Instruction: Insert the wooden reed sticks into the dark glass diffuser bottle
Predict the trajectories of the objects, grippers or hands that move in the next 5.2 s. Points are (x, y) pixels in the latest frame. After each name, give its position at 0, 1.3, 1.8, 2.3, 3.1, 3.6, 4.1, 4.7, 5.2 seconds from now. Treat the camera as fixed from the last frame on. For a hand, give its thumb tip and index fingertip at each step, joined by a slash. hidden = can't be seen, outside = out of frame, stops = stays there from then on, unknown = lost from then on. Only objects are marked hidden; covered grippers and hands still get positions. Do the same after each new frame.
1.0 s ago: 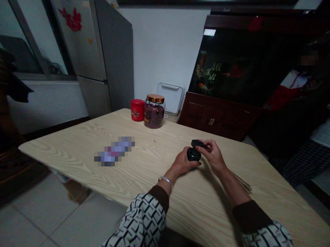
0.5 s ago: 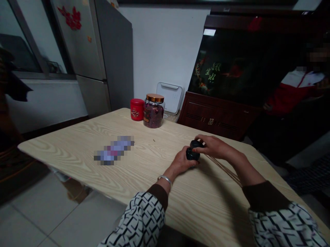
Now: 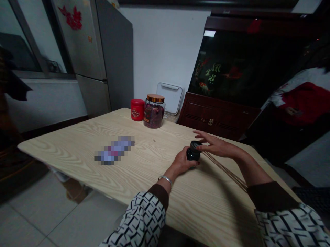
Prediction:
dark round bottle lid: (195, 145) (196, 147) (197, 148) (199, 149) (199, 149) (199, 149) (195, 147) (195, 145) (212, 146)
left hand: (199, 164)/(193, 150) (198, 164)/(194, 152) (194, 164)/(190, 147) (184, 160)/(182, 161) (194, 98)/(195, 145) (191, 140)/(190, 149) (197, 164)/(193, 153) stops
right hand: (195, 144)/(192, 132) (193, 152)/(193, 144) (193, 153)/(193, 144) unknown

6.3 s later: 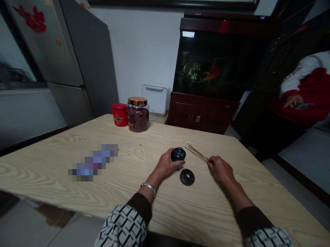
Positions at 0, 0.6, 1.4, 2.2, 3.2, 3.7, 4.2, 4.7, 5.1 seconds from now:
wooden reed stick: (199, 154) (213, 132) (190, 130) (187, 130) stops
wooden reed stick: hidden hidden hidden (199, 153) (204, 125) (193, 130) stops
wooden reed stick: hidden hidden hidden hidden hidden hidden (201, 154) (215, 135) (209, 126)
right hand: (210, 162)/(209, 164) (211, 136)/(213, 134) (186, 140)/(188, 139) (206, 159)/(205, 161) (198, 131)/(199, 129) (203, 147)/(202, 148) (206, 162)/(205, 163) (213, 136)/(214, 132) (201, 131)/(202, 128)

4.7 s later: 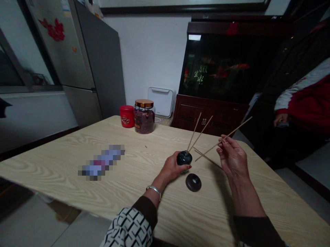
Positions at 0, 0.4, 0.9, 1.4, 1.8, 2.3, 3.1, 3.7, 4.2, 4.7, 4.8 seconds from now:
wooden reed stick: (224, 139) (218, 130) (205, 130) (197, 133) hidden hidden hidden hidden hidden hidden hidden
wooden reed stick: hidden hidden hidden hidden (213, 162) (216, 153) (217, 126) (198, 132) hidden hidden hidden
wooden reed stick: hidden hidden hidden hidden hidden hidden hidden hidden (211, 163) (221, 140) (223, 134)
right hand: (222, 140)/(223, 136) (209, 135)/(210, 132) (198, 138)/(198, 136) (228, 146)/(227, 145) (217, 165)/(216, 165) (221, 157)/(220, 158) (208, 134)/(209, 134) (195, 147)/(195, 148) (217, 164)/(215, 166) unknown

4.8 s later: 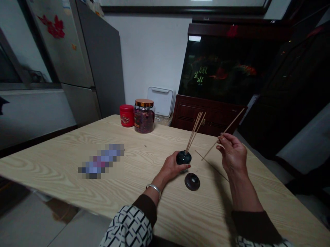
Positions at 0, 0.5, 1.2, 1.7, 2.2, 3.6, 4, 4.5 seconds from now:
dark glass diffuser bottle: (184, 158) (184, 159) (184, 159) (184, 159) (184, 159) (184, 159) (184, 159) (186, 151)
wooden reed stick: (223, 134) (210, 129) (199, 136) (199, 136) (199, 136) hidden hidden hidden
wooden reed stick: (214, 167) (214, 167) (211, 164) (214, 150) (215, 131) hidden hidden hidden
bunch of wooden reed sticks: hidden hidden hidden hidden hidden (192, 132) (192, 132) (196, 125)
left hand: (190, 167)/(185, 154) (190, 167)/(185, 154) (190, 167)/(185, 154) (190, 167)/(185, 154) (190, 167)/(185, 154) (189, 167)/(185, 154) (187, 166)/(184, 154) (182, 164)/(177, 148)
right hand: (221, 137)/(223, 135) (204, 135)/(206, 133) (215, 165)/(214, 166) (217, 154)/(216, 155) (210, 135)/(211, 134) (190, 155)/(190, 152) (183, 162)/(185, 151) (184, 149)/(187, 144)

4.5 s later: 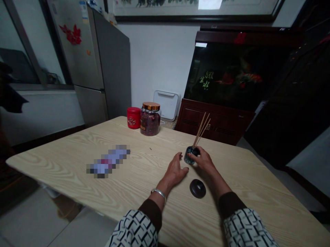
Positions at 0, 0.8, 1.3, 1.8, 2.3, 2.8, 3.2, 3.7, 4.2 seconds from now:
dark glass diffuser bottle: (191, 156) (199, 154) (199, 154) (199, 154) (192, 150) (188, 159) stops
dark round bottle lid: (197, 188) (197, 188) (197, 188) (197, 188) (197, 188) (197, 188) (197, 188) (197, 188) (203, 179)
bunch of wooden reed sticks: (202, 130) (210, 127) (210, 127) (210, 127) (201, 126) (205, 135) (238, 117) (218, 169) (215, 170)
left hand: (187, 169)/(182, 153) (192, 153)/(191, 122) (191, 156)/(187, 107) (185, 146)/(184, 128) (186, 160)/(183, 151) (193, 168)/(188, 154) stops
right hand: (189, 154)/(192, 148) (257, 153)/(249, 121) (299, 163)/(281, 112) (242, 152)/(231, 134) (189, 149)/(193, 142) (190, 152)/(189, 148) (225, 126)/(221, 134) (222, 175)/(223, 176) (200, 183)/(197, 168)

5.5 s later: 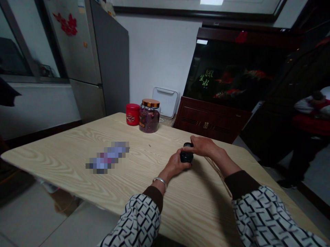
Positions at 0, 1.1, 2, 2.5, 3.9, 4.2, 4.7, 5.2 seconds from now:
dark glass diffuser bottle: (187, 156) (186, 156) (186, 156) (187, 157) (199, 166) (199, 166) (199, 166) (187, 156)
dark round bottle lid: (188, 146) (189, 148) (188, 147) (189, 148) (203, 153) (203, 153) (203, 153) (190, 148)
left hand: (191, 166)/(187, 152) (191, 166)/(187, 153) (191, 166)/(187, 153) (191, 166)/(186, 148) (189, 74)/(199, 123) (168, 105)/(178, 144) (187, 144)/(183, 144) (191, 163)/(187, 152)
right hand: (183, 149)/(190, 145) (191, 144)/(190, 133) (185, 152)/(185, 145) (186, 152)/(185, 144) outside/(294, 143) (306, 126)/(268, 157) (205, 138)/(203, 147) (187, 154)/(183, 145)

